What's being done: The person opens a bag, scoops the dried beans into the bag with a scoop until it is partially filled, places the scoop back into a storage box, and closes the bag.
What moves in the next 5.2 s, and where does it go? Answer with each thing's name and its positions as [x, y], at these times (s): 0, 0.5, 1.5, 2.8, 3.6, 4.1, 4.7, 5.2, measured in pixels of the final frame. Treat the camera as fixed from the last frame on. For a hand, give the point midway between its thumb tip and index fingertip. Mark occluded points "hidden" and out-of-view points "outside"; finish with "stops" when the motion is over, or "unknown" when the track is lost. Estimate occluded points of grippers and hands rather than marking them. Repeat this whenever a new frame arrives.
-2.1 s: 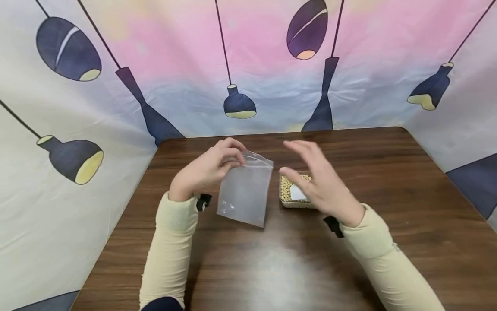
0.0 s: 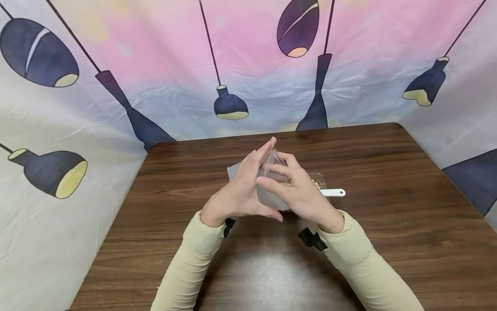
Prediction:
clear plastic zip bag: [260, 180] [262, 177] [261, 183] [251, 190] stops
white plastic scoop: [329, 193] [329, 193] [329, 193] [333, 180] [316, 187] [318, 182] [307, 153] [283, 155]
left hand: [269, 183] [264, 174] [266, 180] [247, 174] [249, 174] [249, 174] [253, 175] [253, 175]
right hand: [253, 173] [264, 168] [261, 170] [354, 169] [335, 180] [339, 178] [337, 146] [310, 139]

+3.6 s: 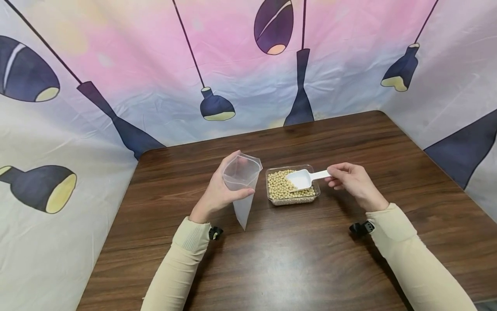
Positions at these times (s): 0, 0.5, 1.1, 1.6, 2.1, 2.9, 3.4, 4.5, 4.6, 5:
white plastic scoop: [306, 178] [307, 173] [292, 145] [268, 149] [272, 146] [316, 169] [313, 177] [311, 172] [312, 169] [308, 151]
right hand: [323, 170] [327, 168] [319, 136] [293, 131] [293, 127] [322, 151] [326, 160] [333, 163] [334, 161] [333, 142]

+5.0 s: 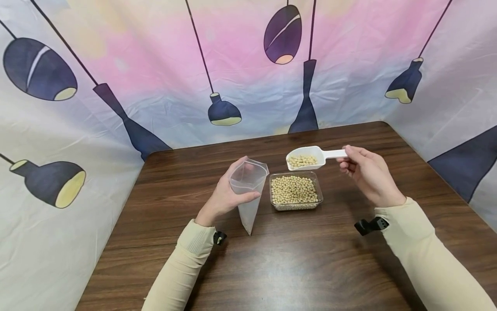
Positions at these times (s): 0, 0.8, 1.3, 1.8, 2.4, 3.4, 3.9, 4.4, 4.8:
white plastic scoop: [312, 157] [275, 158] [275, 156] [275, 157] [317, 167] [310, 183] [314, 174] [314, 155] [290, 150]
right hand: [337, 149] [301, 141] [302, 138] [297, 137] [322, 148] [325, 172] [334, 166] [336, 149] [319, 139]

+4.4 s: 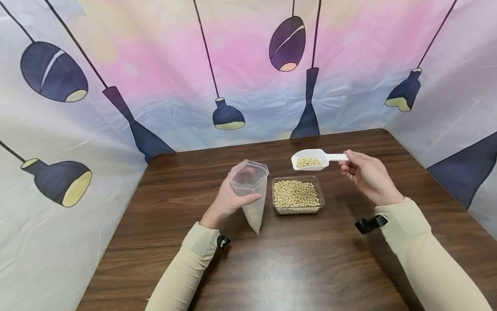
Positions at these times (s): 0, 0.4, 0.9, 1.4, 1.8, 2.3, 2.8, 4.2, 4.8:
white plastic scoop: [317, 159] [294, 154] [279, 158] [276, 154] [321, 169] [316, 187] [313, 190] [304, 156] [278, 153]
right hand: [338, 154] [322, 144] [302, 143] [299, 143] [330, 149] [325, 169] [328, 179] [328, 151] [306, 143]

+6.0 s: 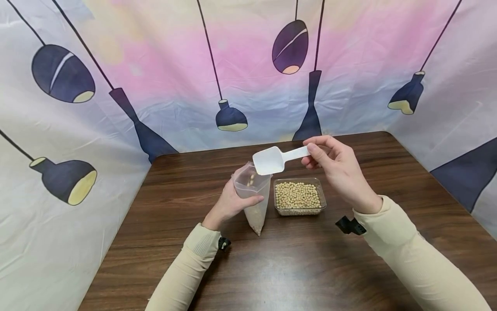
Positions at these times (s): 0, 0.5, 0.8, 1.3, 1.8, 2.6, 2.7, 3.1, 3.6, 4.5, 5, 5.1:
white plastic scoop: [276, 159] [313, 161] [319, 182] [315, 189] [316, 188] [315, 163] [313, 158] [288, 147] [279, 151] [319, 163] [318, 190] [318, 191]
right hand: [300, 146] [329, 143] [322, 164] [329, 176] [331, 179] [337, 157] [336, 152] [319, 138] [306, 137] [322, 146] [321, 172] [323, 173]

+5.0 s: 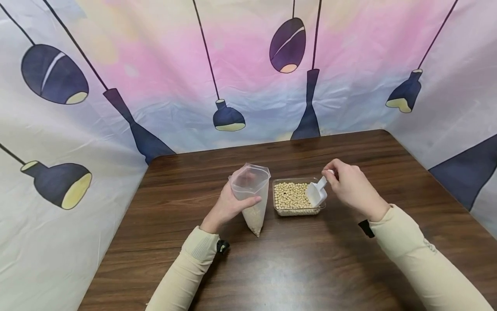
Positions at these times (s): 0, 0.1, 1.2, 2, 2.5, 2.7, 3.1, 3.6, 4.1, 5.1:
white plastic scoop: [318, 190] [317, 191] [313, 190] [316, 162] [292, 154] [282, 158] [278, 160] [279, 159] [293, 158] [313, 194]
right hand: [320, 172] [323, 172] [331, 182] [337, 158] [320, 147] [312, 147] [306, 148] [307, 148] [315, 154] [328, 184]

